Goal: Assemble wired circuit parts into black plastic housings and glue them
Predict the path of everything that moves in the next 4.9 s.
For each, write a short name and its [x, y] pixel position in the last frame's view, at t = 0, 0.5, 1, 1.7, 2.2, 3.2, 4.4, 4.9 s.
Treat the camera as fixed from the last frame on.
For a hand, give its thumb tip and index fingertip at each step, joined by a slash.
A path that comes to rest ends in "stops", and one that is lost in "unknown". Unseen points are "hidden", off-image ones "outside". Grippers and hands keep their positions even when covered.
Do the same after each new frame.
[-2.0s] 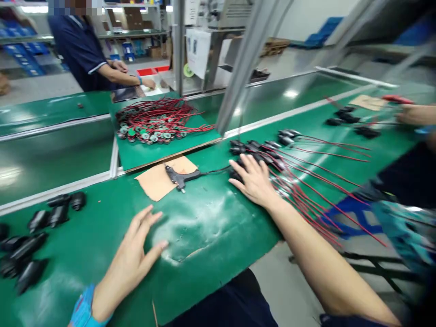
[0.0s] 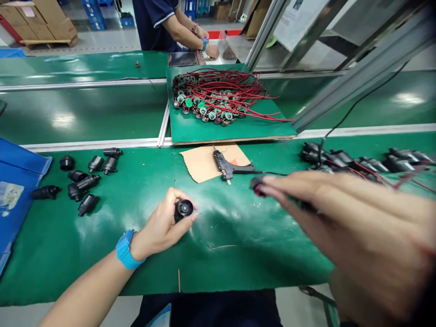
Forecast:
black hot glue gun: [226, 166] [226, 166] [226, 166] [226, 166] [226, 166] [227, 168] [244, 200] [230, 172]
black plastic housing: [183, 210] [200, 216] [202, 215] [197, 206] [203, 214] [176, 209] [170, 209] [168, 211]
green circuit board with coil and red-black wires: [258, 186] [213, 219] [212, 213] [206, 204] [214, 207] [189, 204] [183, 202] [183, 204]
left hand: [194, 214]/[191, 203] [206, 226]/[213, 209] [206, 225]/[212, 207] [205, 218]/[204, 204] [200, 218]/[208, 207] [196, 211]/[191, 197] [190, 206]/[184, 194] [193, 208]/[186, 197]
right hand: [267, 193]/[256, 181] [216, 215]/[211, 213] [224, 208]/[218, 206] [219, 212]/[206, 200] [205, 220]/[200, 198] [244, 176]/[237, 159] [228, 212]/[242, 214] [235, 179]/[238, 170]

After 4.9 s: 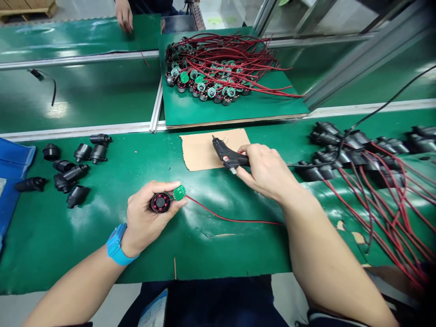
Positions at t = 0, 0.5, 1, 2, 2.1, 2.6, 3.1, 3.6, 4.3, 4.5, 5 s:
black hot glue gun: [230, 157] [222, 161] [222, 161] [222, 161] [222, 161] [222, 161] [222, 161] [222, 161] [222, 161] [216, 158] [210, 157]
black plastic housing: [159, 203] [169, 201] [185, 195] [182, 191] [182, 192] [189, 201] [286, 191] [323, 171] hidden hidden hidden
black plastic housing: [99, 153] [99, 153] [99, 153] [99, 153] [99, 153] [99, 153] [99, 153] [106, 157] [142, 162] [159, 173] [159, 173]
green circuit board with coil and red-black wires: [175, 194] [185, 194] [190, 191] [183, 191] [182, 192] [191, 199] [295, 195] hidden hidden hidden hidden
left hand: [186, 199]/[178, 187] [190, 202]/[186, 183] [194, 204]/[196, 184] [189, 197]/[188, 178] [188, 196]/[179, 171] [194, 205]/[182, 174] [182, 186]/[173, 158] [124, 165]/[129, 167] [151, 166]/[138, 145] [164, 176]/[155, 153] [166, 177]/[163, 165]
right hand: [235, 165]/[238, 154] [191, 205]/[192, 198] [210, 195]/[195, 192] [197, 200]/[193, 189] [195, 203]/[190, 189] [204, 218]/[197, 197] [285, 202]/[294, 191] [320, 178]/[330, 173] [272, 163]/[265, 151] [232, 161]/[220, 152] [229, 102]/[226, 98]

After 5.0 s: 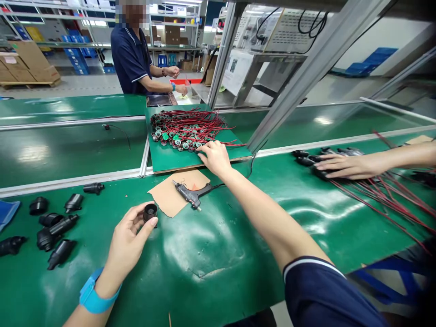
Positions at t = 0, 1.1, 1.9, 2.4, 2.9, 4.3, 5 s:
black hot glue gun: [190, 195] [190, 195] [190, 195] [190, 195] [190, 195] [192, 196] [213, 220]
black plastic housing: [150, 213] [177, 242] [185, 244] [183, 238] [184, 240] [170, 238] [152, 231]
green circuit board with coil and red-black wires: [202, 148] [200, 247] [191, 239] [189, 232] [191, 234] [181, 229] [166, 223]
left hand: [156, 216]/[153, 205] [184, 248]/[179, 233] [191, 255]/[190, 237] [186, 243]/[186, 233] [185, 246]/[189, 234] [183, 247]/[179, 229] [169, 226]/[165, 230]
right hand: [199, 153]/[197, 150] [207, 259]/[205, 254] [201, 230]/[199, 234] [190, 239]/[184, 229] [186, 249]/[180, 231] [206, 198]/[197, 186] [205, 232]/[205, 225]

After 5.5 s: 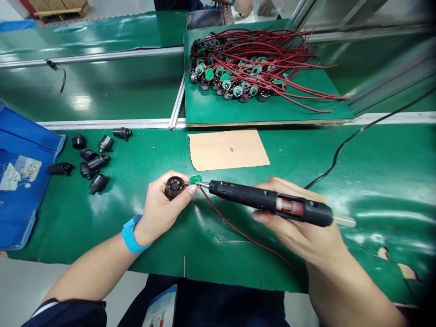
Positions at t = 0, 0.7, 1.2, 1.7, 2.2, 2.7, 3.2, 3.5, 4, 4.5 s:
black hot glue gun: [267, 200] [250, 212] [240, 159] stops
black plastic housing: [174, 187] [172, 186] [178, 195] [182, 202] [179, 201] [202, 200] [200, 195] [202, 193] [194, 189] [198, 197]
green circuit board with coil and red-black wires: [192, 182] [189, 180] [196, 189] [202, 197] [200, 195] [209, 192] [204, 195] [205, 193] [195, 191] [197, 194]
left hand: [195, 186]/[187, 190] [194, 185]/[185, 190] [200, 193]/[192, 195] [196, 203]/[200, 198] [206, 200]/[196, 199] [209, 208]/[215, 188] [208, 203]/[213, 184] [207, 205]/[212, 182] [201, 192]/[200, 174] [204, 196]/[207, 174]
right hand: [243, 211]/[249, 200] [250, 204]/[254, 205] [244, 173]/[248, 147] [187, 232]/[186, 197] [226, 210]/[233, 183] [224, 196]/[221, 196] [224, 212]/[216, 197] [217, 208]/[212, 196] [211, 206]/[213, 192] [207, 203]/[205, 186]

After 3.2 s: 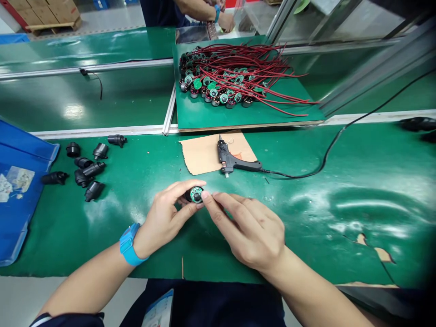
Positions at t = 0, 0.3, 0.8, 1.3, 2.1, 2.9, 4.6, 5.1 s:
black plastic housing: [193, 194] [195, 193] [186, 189] [191, 196] [282, 193] [428, 169] hidden [373, 174]
black plastic housing: [54, 178] [54, 178] [54, 178] [54, 178] hidden [114, 151] [179, 186] [193, 204]
green circuit board with coil and red-black wires: [197, 194] [198, 193] [189, 191] [191, 194] [289, 195] hidden hidden hidden
left hand: [202, 202]/[206, 184] [200, 204]/[204, 182] [194, 192]/[193, 176] [197, 195]/[199, 175] [50, 144]/[65, 134] [128, 153]/[126, 137] [188, 195]/[182, 175] [209, 215]/[201, 198]
right hand: [215, 208]/[207, 195] [209, 205]/[204, 194] [204, 204]/[204, 190] [200, 202]/[197, 186] [278, 201]/[287, 186] [348, 156]/[360, 158] unknown

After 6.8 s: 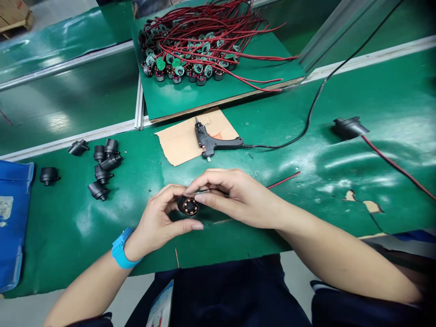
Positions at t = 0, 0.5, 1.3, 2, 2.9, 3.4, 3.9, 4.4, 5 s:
black hot glue gun: [208, 142] [208, 142] [208, 142] [215, 144] [203, 192] [195, 202] [206, 134] stops
black plastic housing: [187, 205] [185, 205] [193, 202] [162, 201] [149, 193] [147, 192] [152, 199] [172, 195] [171, 192]
green circuit board with coil and red-black wires: [194, 202] [193, 199] [206, 202] [173, 194] [161, 182] [159, 182] [165, 189] [179, 185] [175, 190]
left hand: [200, 222]/[195, 198] [195, 209]/[193, 192] [196, 212]/[202, 199] [175, 196]/[173, 194] [161, 188]/[160, 189] [161, 188]/[158, 190] [167, 194]/[163, 195] [183, 201]/[183, 181] [180, 196]/[179, 184]
right hand: [195, 199]/[188, 199] [209, 195]/[189, 186] [196, 209]/[184, 189] [223, 149]/[217, 135] [201, 200]/[209, 192] [211, 190]/[210, 189] [205, 161]/[200, 143] [191, 183]/[186, 185] [194, 200]/[181, 191]

